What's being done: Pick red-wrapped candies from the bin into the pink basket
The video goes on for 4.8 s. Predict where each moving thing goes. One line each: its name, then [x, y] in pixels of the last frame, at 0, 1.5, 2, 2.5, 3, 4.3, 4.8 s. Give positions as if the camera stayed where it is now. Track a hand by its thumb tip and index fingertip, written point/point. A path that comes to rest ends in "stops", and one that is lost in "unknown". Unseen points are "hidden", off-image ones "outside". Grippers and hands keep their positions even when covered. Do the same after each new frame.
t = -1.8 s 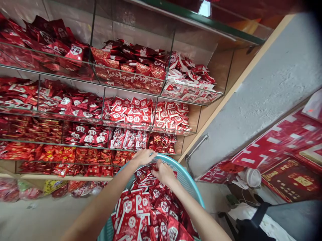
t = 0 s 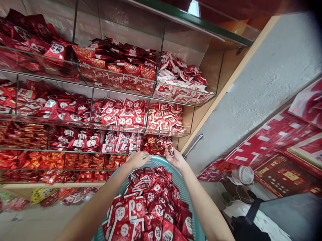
teal plastic basket of red candies: [148, 208] [146, 215] [147, 212] [146, 207] [147, 205] [147, 211] [146, 212]
small red-and-white candy packet: [171, 151] [146, 185] hidden hidden hidden hidden hidden
small red-and-white candy packet: hidden hidden hidden hidden hidden [171, 149] [152, 164]
right hand: [169, 143]/[163, 148] [147, 189]/[143, 185] [163, 147]/[164, 147] [167, 140]/[165, 140] unknown

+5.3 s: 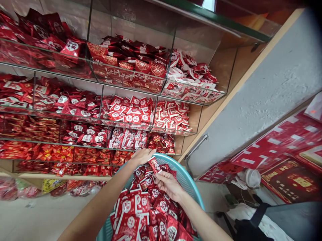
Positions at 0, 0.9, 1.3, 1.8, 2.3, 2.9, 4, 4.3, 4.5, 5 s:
teal plastic basket of red candies: [151, 207] [150, 207] [150, 205] [153, 199] [153, 199] [153, 203] [151, 209] [151, 209] [151, 208] [151, 205]
small red-and-white candy packet: [154, 165] [157, 175] hidden hidden hidden hidden hidden hidden hidden hidden
small red-and-white candy packet: hidden hidden hidden hidden hidden [172, 154] [160, 180] hidden hidden hidden
right hand: [157, 174]/[157, 177] [160, 170]/[159, 171] [167, 153]/[165, 160] [168, 138]/[170, 138] [167, 138]/[168, 137] [172, 150]/[174, 151] [161, 178]/[158, 174] [142, 179]/[136, 183] [137, 179]/[132, 184] [160, 157]/[156, 155]

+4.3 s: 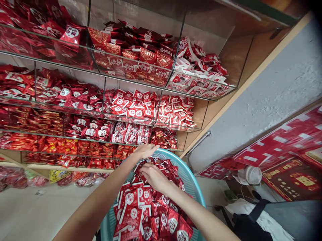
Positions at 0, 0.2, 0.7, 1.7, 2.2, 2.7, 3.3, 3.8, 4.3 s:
teal plastic basket of red candies: [153, 202] [153, 201] [153, 198] [156, 196] [154, 199] [153, 199] [154, 197] [156, 192] [155, 183]
right hand: [144, 173]/[138, 177] [140, 173]/[135, 178] [163, 152]/[158, 150] [172, 139]/[171, 137] [170, 150]/[167, 150] [143, 166]/[141, 167] [169, 145]/[166, 145] [169, 139]/[166, 132] [162, 137]/[162, 131]

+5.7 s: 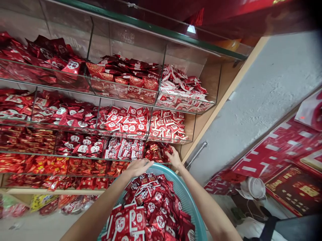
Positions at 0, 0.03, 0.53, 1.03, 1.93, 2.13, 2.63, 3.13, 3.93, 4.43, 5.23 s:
teal plastic basket of red candies: [150, 214] [150, 215] [152, 214] [151, 216] [148, 220] [147, 223] [147, 222] [148, 221] [150, 212] [151, 212] [147, 221]
small red-and-white candy packet: [169, 150] [169, 150] [168, 152] [165, 157] [159, 174] [155, 178] [145, 185] hidden hidden hidden hidden

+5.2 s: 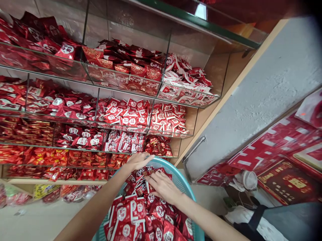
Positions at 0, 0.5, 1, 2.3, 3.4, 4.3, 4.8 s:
teal plastic basket of red candies: [147, 210] [147, 211] [146, 211] [146, 210] [149, 190] [154, 195] [153, 202]
right hand: [151, 194]/[145, 177] [146, 196]/[140, 181] [147, 200]/[144, 180] [144, 171]/[149, 166] [158, 136]/[159, 130] [163, 139]/[163, 138] [168, 146]/[167, 150]

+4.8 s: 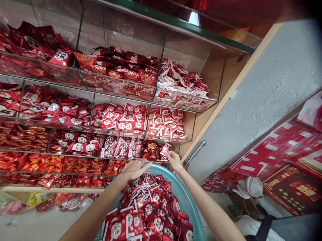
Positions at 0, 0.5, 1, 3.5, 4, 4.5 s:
teal plastic basket of red candies: [149, 214] [146, 219] [145, 220] [146, 220] [148, 208] [151, 210]
small red-and-white candy packet: [164, 152] [154, 176] [142, 179] hidden hidden hidden
right hand: [166, 151]/[165, 156] [157, 179]/[158, 182] [143, 177]/[148, 180] [167, 154]/[165, 153] [161, 147]/[163, 145] unknown

